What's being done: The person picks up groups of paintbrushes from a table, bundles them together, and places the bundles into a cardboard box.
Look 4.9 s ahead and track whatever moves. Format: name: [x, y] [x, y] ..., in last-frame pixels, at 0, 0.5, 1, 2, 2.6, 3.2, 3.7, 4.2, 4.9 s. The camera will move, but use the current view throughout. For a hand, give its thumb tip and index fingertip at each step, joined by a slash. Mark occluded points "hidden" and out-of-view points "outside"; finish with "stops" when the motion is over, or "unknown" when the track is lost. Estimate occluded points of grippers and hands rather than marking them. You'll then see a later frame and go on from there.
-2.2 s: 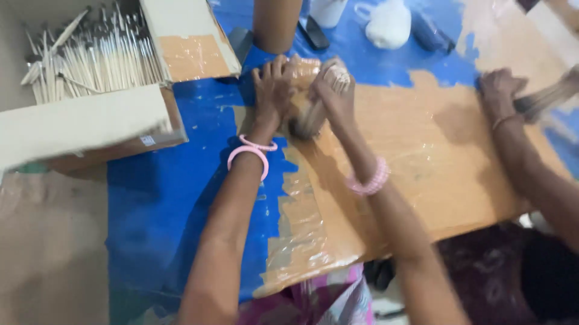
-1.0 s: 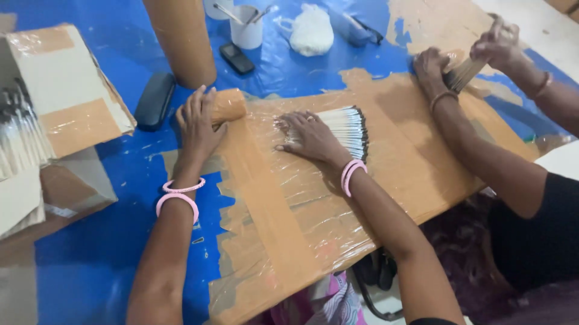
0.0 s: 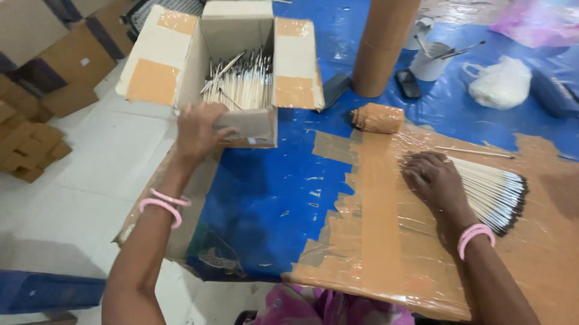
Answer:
single wooden paintbrush: hidden hidden hidden hidden hidden [194, 21] [386, 189] [447, 171] [382, 235]
single wooden paintbrush: hidden hidden hidden hidden hidden [198, 28] [383, 191] [335, 178] [368, 199]
left hand: [236, 136]/[225, 116] [236, 123]/[219, 111] [240, 102]/[235, 106] [231, 122]/[221, 137] [222, 120]/[226, 116] [208, 34]/[223, 35] [381, 201]/[384, 206] [340, 162]/[357, 173] [368, 178]/[389, 185]
right hand: [409, 174]/[410, 169] [413, 175]/[411, 168] [414, 177]/[414, 169] [413, 179]/[413, 169] [410, 179]/[411, 172] [413, 180]/[413, 171] [397, 195]/[398, 187] [457, 174]/[458, 171] [379, 223]/[375, 203]

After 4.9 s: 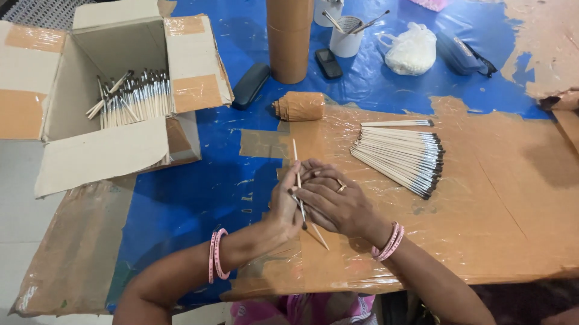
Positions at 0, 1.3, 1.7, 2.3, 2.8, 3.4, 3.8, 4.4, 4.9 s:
bundle of wooden paintbrushes: hidden hidden hidden [166, 83] [163, 90] [109, 36] [258, 180] [273, 160] [294, 210]
single wooden paintbrush: [309, 219] [343, 148] [227, 143] hidden hidden hidden hidden hidden hidden
single wooden paintbrush: [299, 184] [341, 152] [230, 148] hidden hidden hidden hidden hidden hidden
left hand: [296, 163]/[318, 166] [324, 177]/[326, 184] [231, 158]/[240, 158] [185, 110]/[163, 103] [176, 112]/[159, 99] [142, 42]/[119, 23] [272, 190]/[265, 176] [280, 182]/[281, 175] [274, 206]/[277, 202]
right hand: [306, 208]/[296, 189] [348, 167]/[350, 157] [341, 168]/[341, 166] [336, 182]/[336, 177] [339, 181]/[338, 175] [342, 179]/[341, 174] [339, 167]/[340, 162] [338, 164]/[336, 158] [347, 149]/[348, 145]

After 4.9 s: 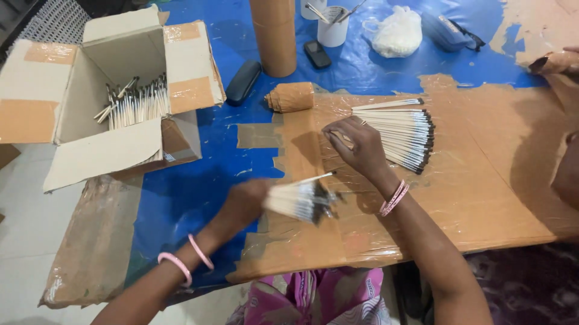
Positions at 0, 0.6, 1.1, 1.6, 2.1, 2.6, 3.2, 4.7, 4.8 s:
bundle of wooden paintbrushes: [288, 200] [311, 173] [357, 160] [357, 162] [353, 164] [358, 163] [361, 167] [353, 165] [364, 178]
small bunch of paintbrushes: hidden hidden hidden hidden [334, 158] [330, 158] [127, 103] hidden hidden
left hand: [268, 198]/[270, 194] [300, 182]/[305, 188] [368, 189]/[366, 155] [351, 171]/[351, 134] [335, 142]/[344, 134] [321, 135]/[329, 131] [153, 114]/[162, 107] [316, 130]/[320, 112] [299, 119]/[297, 92]
right hand: [328, 136]/[328, 131] [302, 182]/[290, 171] [334, 148]/[346, 135] [339, 145]/[346, 133] [337, 147]/[345, 137] [341, 147]/[342, 142] [344, 150]/[351, 143] [340, 154]/[348, 152] [349, 162]/[358, 163]

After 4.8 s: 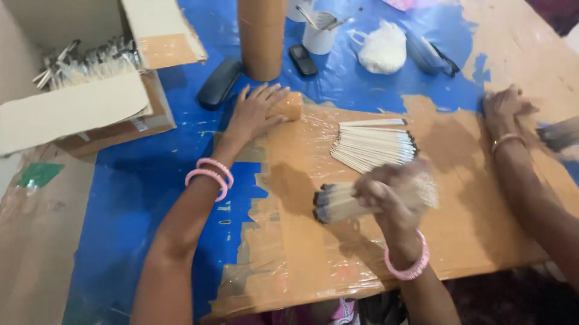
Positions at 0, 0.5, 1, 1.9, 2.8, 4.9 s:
bundle of wooden paintbrushes: [373, 199] [327, 131] [341, 215] [314, 201] [301, 160] [361, 308]
left hand: [288, 118]/[288, 89] [284, 115]/[284, 81] [285, 112]/[285, 79] [284, 113]/[283, 78] [285, 114]/[284, 82] [284, 112]/[278, 79]
right hand: [358, 179]/[367, 181] [307, 114]/[316, 111] [333, 192]/[336, 188] [316, 182]/[314, 179] [299, 143]/[301, 138] [354, 277]/[353, 282]

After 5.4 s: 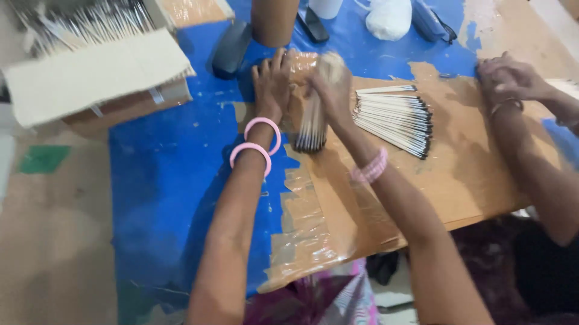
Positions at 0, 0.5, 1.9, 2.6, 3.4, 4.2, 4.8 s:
bundle of wooden paintbrushes: [319, 104] [403, 275] [387, 141] [390, 119] stops
roll of brown tape: [299, 67] [299, 67] [303, 80] [334, 110] [368, 201] [310, 72] [309, 73]
left hand: [290, 85]/[287, 50] [288, 88]/[281, 52] [303, 90]/[296, 68] [337, 117]/[324, 100] [369, 220]/[367, 182] [308, 86]/[305, 59] [307, 94]/[311, 55]
right hand: [315, 79]/[321, 76] [393, 287]/[387, 271] [364, 151]/[371, 129] [359, 115]/[360, 92] [367, 276]/[371, 274] [347, 283]/[343, 267] [346, 291]/[338, 275]

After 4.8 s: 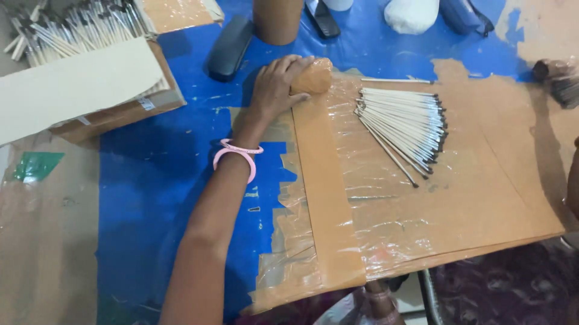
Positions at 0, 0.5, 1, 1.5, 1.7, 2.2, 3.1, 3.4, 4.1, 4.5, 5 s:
bundle of wooden paintbrushes: [404, 125] [404, 125] [401, 129] [377, 143] [348, 147] [317, 84] [316, 77] [351, 253] [309, 78] [392, 315] [378, 197]
roll of brown tape: [308, 77] [302, 76] [306, 71] [284, 72] stops
left hand: [307, 99]/[311, 57] [301, 96]/[302, 55] [304, 92]/[306, 50] [300, 91]/[301, 51] [303, 85]/[296, 39] [297, 76]/[294, 44] [297, 86]/[296, 50] [295, 91]/[292, 54] [293, 88]/[290, 57] [289, 90]/[281, 56] [286, 92]/[282, 55]
right hand: [344, 309]/[337, 290] [361, 214]/[347, 193] [367, 135]/[372, 107] [379, 131]/[385, 126] [345, 126]/[353, 116] [310, 46]/[319, 47] [310, 50]/[318, 52] [345, 243]/[345, 234] [302, 60]/[310, 56] outside/[369, 316] [363, 204]/[372, 191]

